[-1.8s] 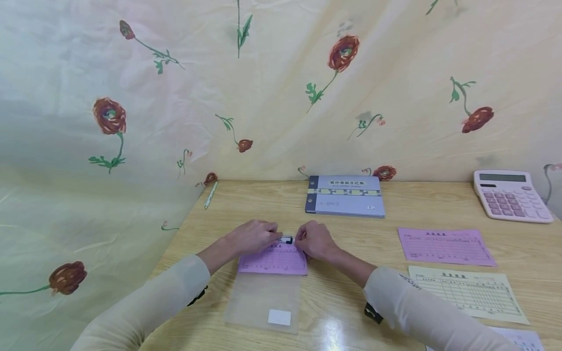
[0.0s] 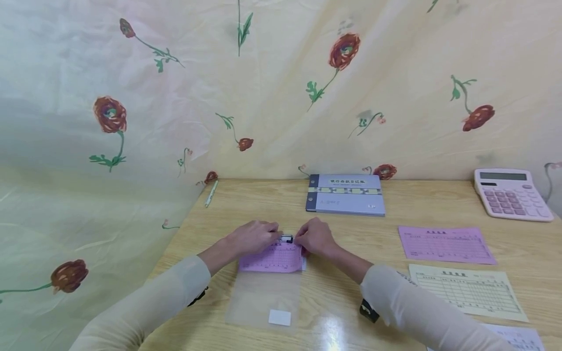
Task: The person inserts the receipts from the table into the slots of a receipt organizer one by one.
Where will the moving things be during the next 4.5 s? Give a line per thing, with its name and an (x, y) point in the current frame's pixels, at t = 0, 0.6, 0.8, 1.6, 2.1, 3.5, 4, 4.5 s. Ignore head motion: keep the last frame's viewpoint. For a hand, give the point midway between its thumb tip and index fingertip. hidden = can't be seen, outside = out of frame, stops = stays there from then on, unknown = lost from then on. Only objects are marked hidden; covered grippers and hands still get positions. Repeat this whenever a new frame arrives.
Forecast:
right hand: (303, 241) (304, 240) (305, 240) (304, 239) (304, 239) (316, 241) (311, 241) (309, 245)

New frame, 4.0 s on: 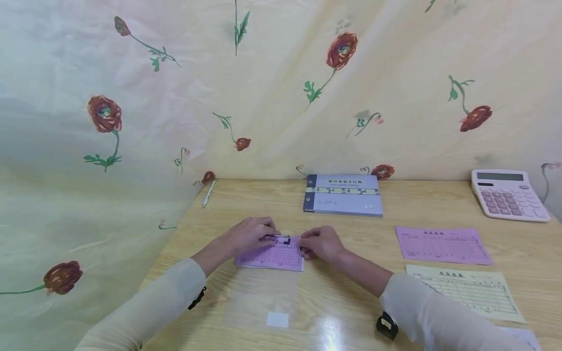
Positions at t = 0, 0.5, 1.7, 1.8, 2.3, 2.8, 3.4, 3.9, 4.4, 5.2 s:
right hand: (309, 241) (307, 245) (307, 245) (308, 245) (307, 245) (318, 242) (350, 228) (421, 218) (468, 229) (472, 232)

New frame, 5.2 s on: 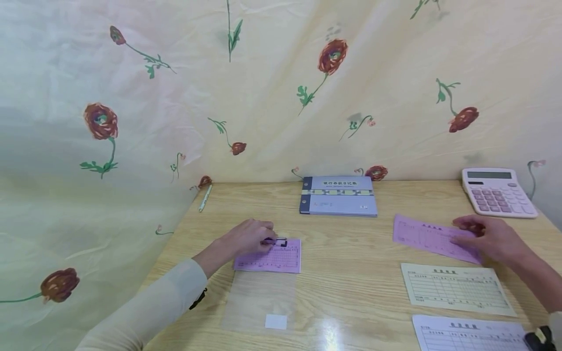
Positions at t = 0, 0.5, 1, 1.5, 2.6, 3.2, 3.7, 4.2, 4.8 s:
pink receipt: (436, 240) (435, 238) (436, 237) (440, 233) (383, 230) (320, 252) (294, 283) (276, 271) (271, 265)
right hand: (464, 230) (464, 228) (472, 232) (480, 227) (415, 208) (351, 230) (318, 250) (305, 248) (302, 248)

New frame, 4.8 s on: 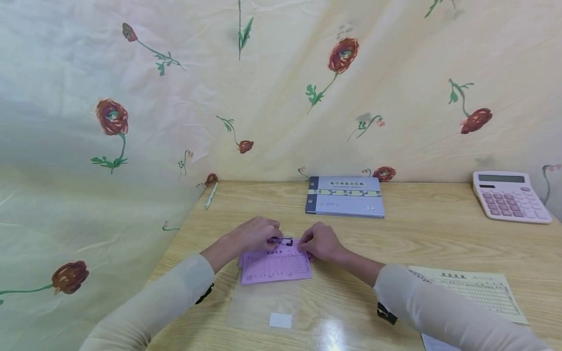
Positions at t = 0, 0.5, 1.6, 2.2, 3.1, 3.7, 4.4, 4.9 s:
right hand: (308, 248) (307, 247) (308, 245) (308, 244) (309, 243) (327, 231) (389, 232) (466, 260)

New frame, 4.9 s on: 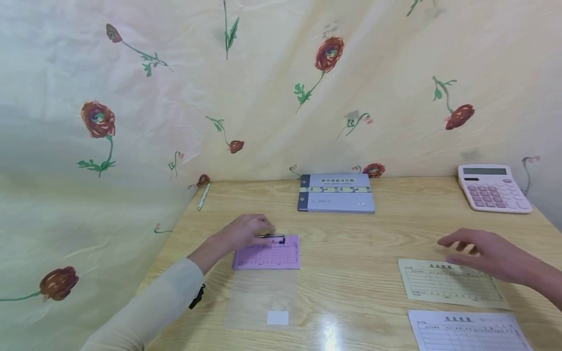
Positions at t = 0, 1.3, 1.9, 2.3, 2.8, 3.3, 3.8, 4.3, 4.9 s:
pale yellow receipt: (452, 283) (454, 283) (433, 259) (384, 241) (323, 254) (292, 266) (275, 272) (270, 264) (268, 262)
right hand: (452, 251) (492, 266) (474, 237) (423, 221) (357, 230) (322, 242) (305, 246) (301, 244) (300, 243)

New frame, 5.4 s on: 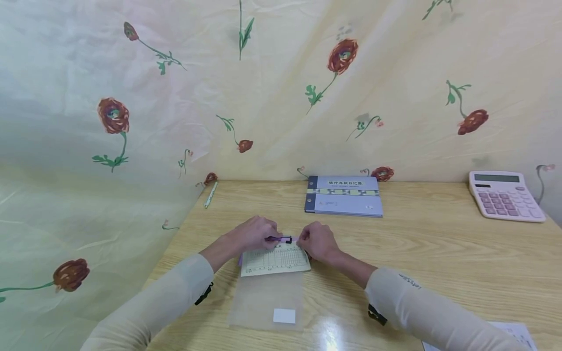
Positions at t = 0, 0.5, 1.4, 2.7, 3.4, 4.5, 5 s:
right hand: (307, 243) (308, 243) (308, 242) (364, 221) (455, 250) unknown

